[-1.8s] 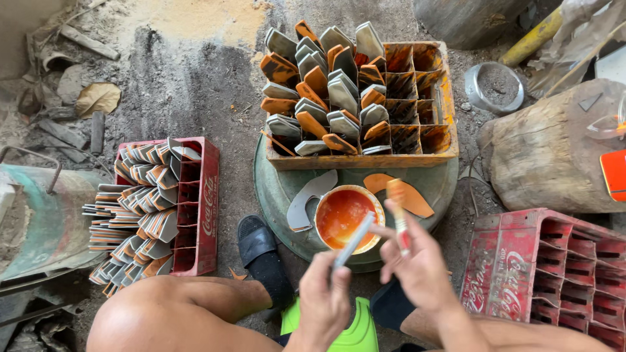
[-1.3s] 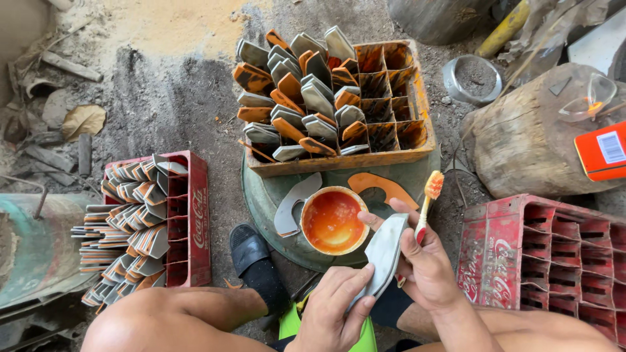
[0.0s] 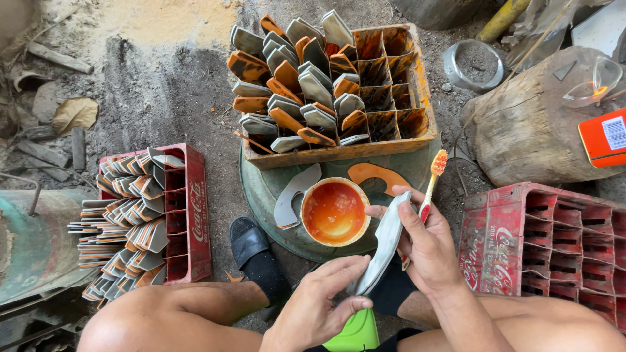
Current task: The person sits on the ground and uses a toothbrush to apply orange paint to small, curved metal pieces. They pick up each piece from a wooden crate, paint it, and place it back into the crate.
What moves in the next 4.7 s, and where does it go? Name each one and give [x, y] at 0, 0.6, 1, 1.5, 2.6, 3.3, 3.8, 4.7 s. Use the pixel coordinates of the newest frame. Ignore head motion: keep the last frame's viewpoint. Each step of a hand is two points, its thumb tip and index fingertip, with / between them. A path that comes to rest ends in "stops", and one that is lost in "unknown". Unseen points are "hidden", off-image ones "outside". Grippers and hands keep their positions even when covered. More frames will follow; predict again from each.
toothbrush with red and cream handle: [426, 202] [403, 197] [351, 212] [341, 224] [356, 239] [370, 218] [396, 205] [364, 266]
stack of grey curved pieces: [384, 246] [373, 245] [251, 233] [236, 235] [293, 240] [309, 249] [311, 254] [306, 252]
left hand: [374, 311]/[370, 259] [358, 302]/[351, 284] [243, 280]/[236, 267] [233, 278]/[229, 252] [279, 280]/[282, 244] [290, 300]/[301, 251] [289, 310]/[299, 259] [278, 306]/[286, 255]
right hand: [408, 203]/[394, 191] [399, 201]/[389, 184] [355, 226]/[350, 206] [347, 233]/[339, 220] [365, 260]/[356, 235] [378, 239]/[368, 215] [399, 222]/[396, 196] [386, 274]/[370, 256]

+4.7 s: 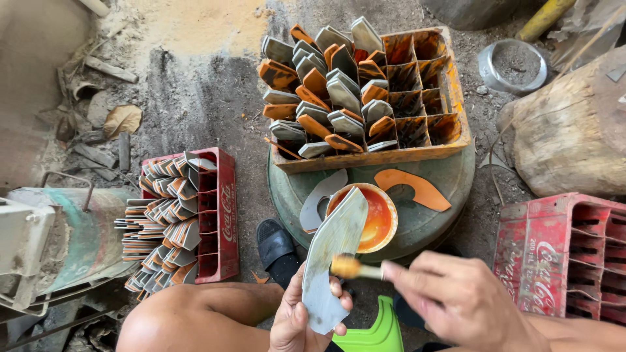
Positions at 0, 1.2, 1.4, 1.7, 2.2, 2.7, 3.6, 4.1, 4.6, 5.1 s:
toothbrush with red and cream handle: [386, 274] [367, 296] [380, 262] [382, 256] [418, 221] [456, 216] [417, 248] [388, 253] [415, 228] [449, 207]
stack of grey curved pieces: [328, 256] [339, 257] [342, 258] [337, 256] [329, 257] [343, 246] [374, 239] [366, 233] stops
left hand: [299, 308]/[309, 259] [309, 297]/[325, 254] [311, 298]/[329, 254] [311, 298]/[324, 253] [302, 309]/[313, 260] [338, 316]/[328, 266] [332, 290]/[344, 271] [327, 289]/[345, 261] [326, 283]/[335, 267] [331, 283]/[333, 265]
right hand: [410, 283]/[392, 264] [389, 306]/[366, 283] [398, 281]/[380, 257] [398, 280]/[381, 254] [419, 242]/[415, 218] [464, 231]/[463, 203] [429, 261]/[418, 236] [404, 263]/[394, 237] [423, 243]/[420, 220] [454, 226]/[455, 203]

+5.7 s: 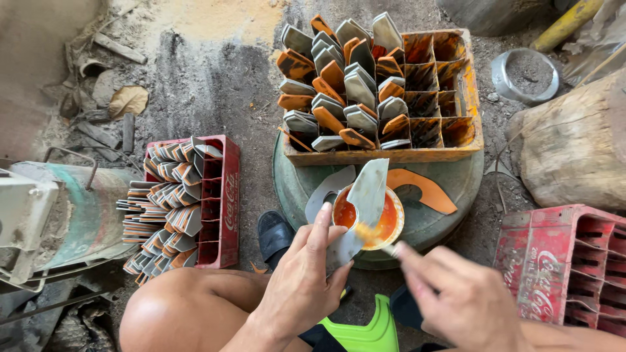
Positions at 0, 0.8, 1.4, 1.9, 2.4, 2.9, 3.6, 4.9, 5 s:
toothbrush with red and cream handle: [399, 254] [397, 259] [385, 319] [442, 253] [390, 227] [375, 241] [398, 239] [415, 229] [423, 217]
stack of grey curved pieces: [362, 213] [363, 214] [369, 293] [384, 243] [299, 224] [286, 217] [340, 256] [357, 268] [357, 266]
left hand: [347, 268]/[322, 205] [349, 268]/[312, 199] [332, 322]/[369, 252] [397, 309]/[374, 231] [316, 252]/[312, 224] [304, 245]/[301, 213] [338, 285]/[355, 254] [355, 318]/[370, 281] [354, 318]/[371, 281]
right hand: [407, 271]/[398, 242] [407, 275]/[396, 246] [387, 318]/[389, 306] [394, 271]/[410, 274] [391, 234]/[392, 222] [380, 253]/[376, 237] [408, 259]/[401, 236] [426, 249]/[420, 220] [431, 242]/[429, 213]

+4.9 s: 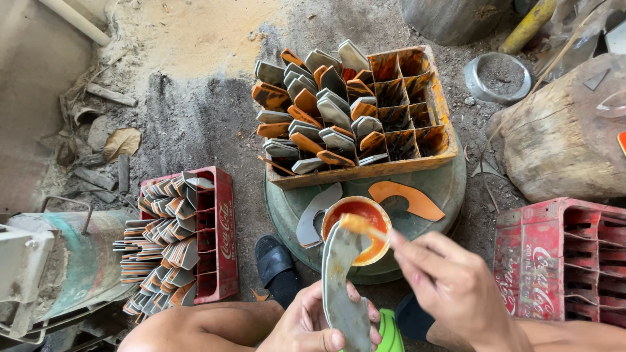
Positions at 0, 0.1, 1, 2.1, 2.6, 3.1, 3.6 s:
toothbrush with red and cream handle: [391, 241] [397, 228] [385, 244] [387, 265] [392, 253] [402, 258] [369, 276]
stack of grey curved pieces: [339, 286] [339, 283] [322, 279] [339, 261] [343, 262] [349, 271] [335, 256]
left hand: [340, 336]/[354, 297] [339, 336]/[355, 297] [326, 330]/[338, 286] [304, 292]/[323, 255] [305, 295]/[325, 258] [309, 300]/[331, 267] [308, 292]/[319, 254]
right hand: [404, 259]/[394, 231] [408, 251]/[401, 223] [389, 264]/[384, 235] [401, 283]/[386, 259] [399, 269]/[390, 249] [415, 272]/[400, 251] [381, 295]/[366, 271]

